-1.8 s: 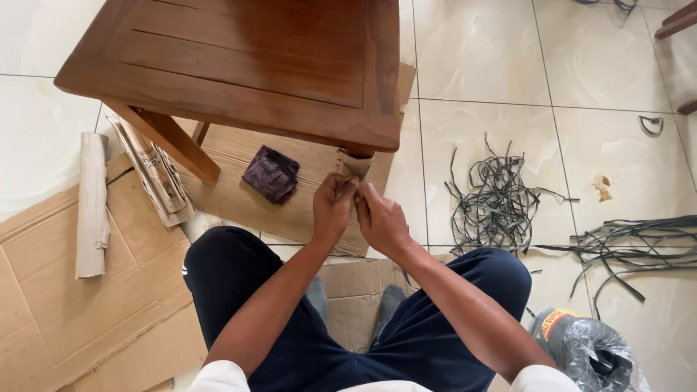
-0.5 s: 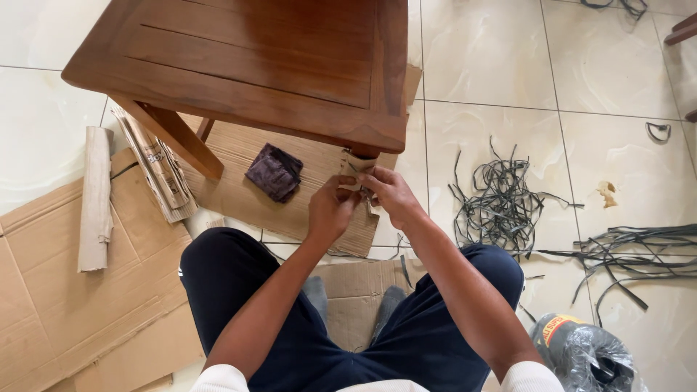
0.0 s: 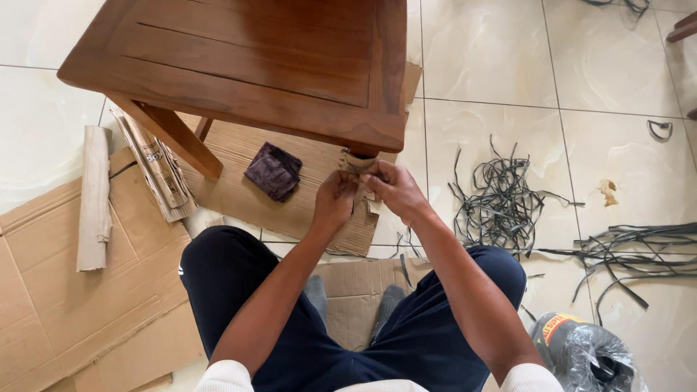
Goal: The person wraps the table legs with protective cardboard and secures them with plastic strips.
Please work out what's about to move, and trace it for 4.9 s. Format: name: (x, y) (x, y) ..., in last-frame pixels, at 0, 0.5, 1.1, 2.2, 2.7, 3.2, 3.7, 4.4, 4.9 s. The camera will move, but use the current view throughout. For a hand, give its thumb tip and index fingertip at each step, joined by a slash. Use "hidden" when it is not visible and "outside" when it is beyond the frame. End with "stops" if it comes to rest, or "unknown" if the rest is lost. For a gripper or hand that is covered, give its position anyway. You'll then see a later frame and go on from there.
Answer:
right hand: (362, 178)/(361, 179) (367, 181)/(363, 171) (384, 189)/(370, 174) (367, 181)/(371, 178) (368, 181)/(371, 177) (369, 180)/(369, 174) (376, 191)/(367, 180) (381, 165)/(382, 158) (378, 162)/(381, 155)

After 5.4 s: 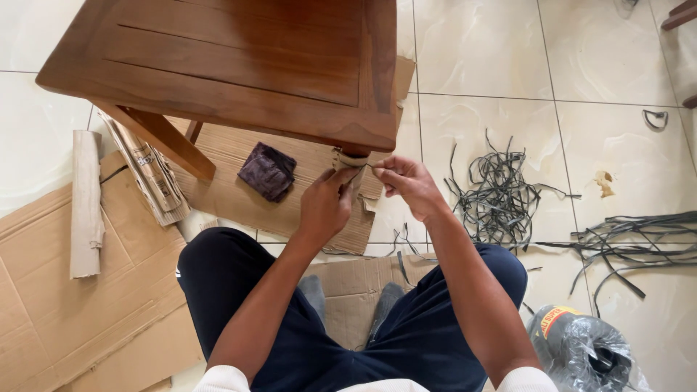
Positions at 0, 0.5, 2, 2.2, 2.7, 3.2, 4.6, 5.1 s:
left hand: (348, 186)/(354, 170) (358, 183)/(355, 178) (356, 175)/(356, 170) (357, 174)/(356, 169) (355, 175)/(355, 169) (354, 178)/(353, 169) (353, 179)/(350, 169) (336, 180)/(328, 156)
right hand: (379, 171)/(376, 169) (370, 178)/(364, 170) (370, 172)/(371, 166) (371, 174)/(369, 166) (367, 180)/(366, 170) (370, 180)/(367, 170) (376, 168)/(380, 166) (363, 178)/(375, 151)

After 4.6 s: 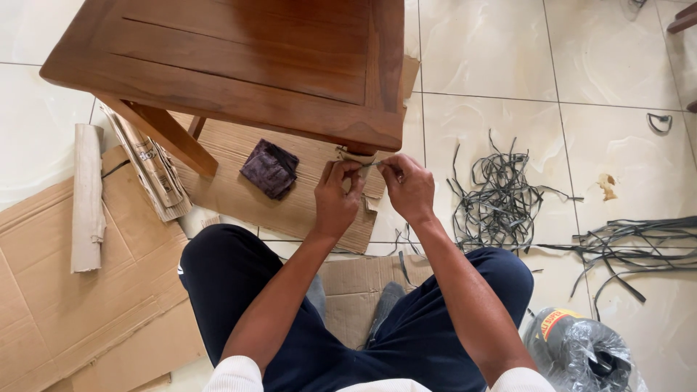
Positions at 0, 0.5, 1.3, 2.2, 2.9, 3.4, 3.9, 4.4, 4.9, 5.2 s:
black plastic strip: hidden hidden hidden hidden (458, 219) (424, 216) (429, 217) (411, 206) (392, 180) (412, 132)
brown cardboard sleeve: (355, 161) (356, 170) (351, 171) (353, 179) (353, 179) (353, 179) (353, 179) (353, 179) (353, 179) (354, 167)
left hand: (358, 175)/(356, 166) (341, 176)/(334, 152) (342, 188)/(325, 163) (398, 262)/(399, 248) (397, 253)/(398, 240) (394, 237)/(396, 227) (415, 230)/(427, 208) (402, 212)/(406, 206) (357, 187)/(354, 188) (352, 176)/(329, 151)
right hand: (381, 165)/(385, 164) (367, 175)/(380, 148) (352, 184)/(365, 165) (442, 242)/(452, 237) (457, 228)/(456, 224) (433, 227)/(442, 221) (449, 224)/(443, 227) (426, 203)/(429, 208) (427, 175)/(437, 179) (422, 134)/(422, 140)

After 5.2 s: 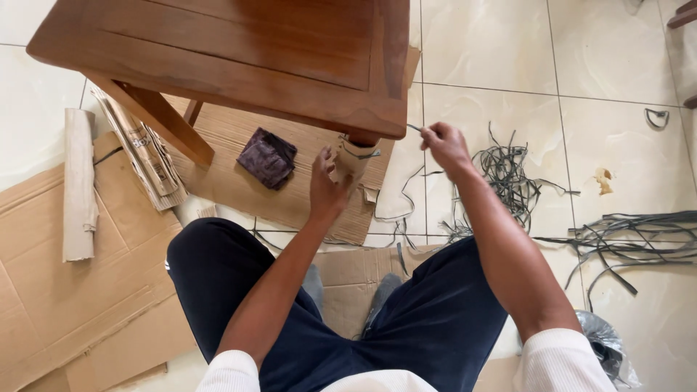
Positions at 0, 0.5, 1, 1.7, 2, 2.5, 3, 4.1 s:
black plastic strip: (412, 127) (377, 154) (332, 140) (321, 144) (313, 160) (318, 178) (320, 181) (356, 183)
left hand: (351, 172)/(328, 146) (356, 171)/(334, 140) (338, 168)/(331, 143) (328, 145)/(336, 145) (322, 154)/(334, 149) (327, 169)/(334, 162) (330, 174)/(335, 168) (346, 181)/(345, 183)
right hand: (422, 130)/(421, 136) (367, 160)/(363, 143) (351, 177)/(349, 152) (344, 178)/(350, 153) (338, 171)/(350, 161) (339, 169)/(359, 161) (359, 185)/(373, 164) (354, 194)/(355, 193)

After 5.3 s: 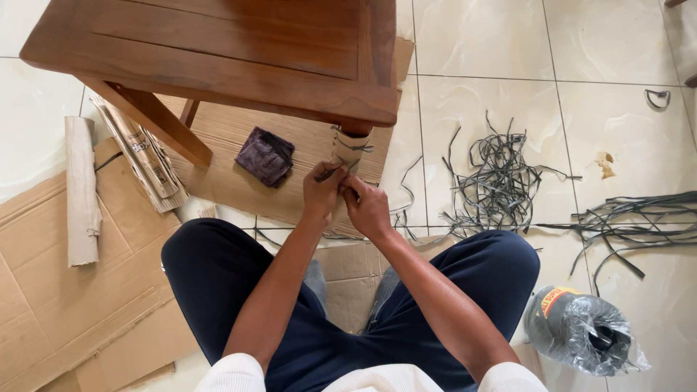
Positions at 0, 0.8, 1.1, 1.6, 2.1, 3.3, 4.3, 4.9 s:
left hand: (343, 168)/(342, 169) (347, 170)/(344, 172) (350, 173)/(347, 175) (345, 176)/(342, 174) (344, 176)/(342, 177) (339, 184)/(342, 178) (335, 164)/(335, 167) (340, 168)/(340, 169)
right hand: (345, 188)/(342, 182) (335, 177)/(345, 154) (345, 162)/(350, 153) (333, 161)/(346, 152) (341, 172)/(353, 151) (351, 164)/(348, 171) (349, 170)/(347, 166) (349, 172)/(354, 167)

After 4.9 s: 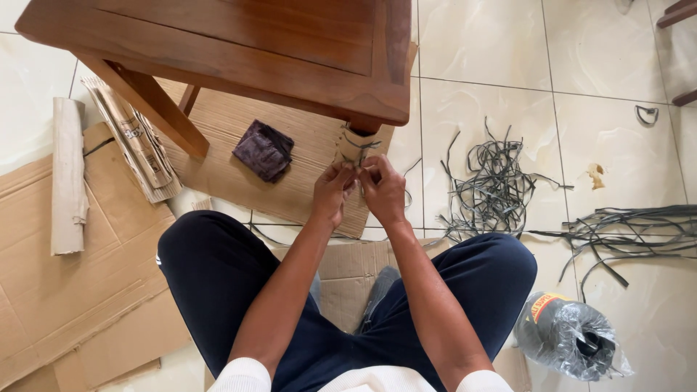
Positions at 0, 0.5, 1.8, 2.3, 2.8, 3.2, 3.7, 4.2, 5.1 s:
right hand: (361, 170)/(365, 165) (363, 172)/(359, 164) (374, 150)/(375, 148) (370, 158)/(370, 159) (362, 169)/(359, 160) (362, 167)/(363, 161) (363, 168)/(362, 162) (365, 166)/(369, 164) (360, 169)/(361, 160)

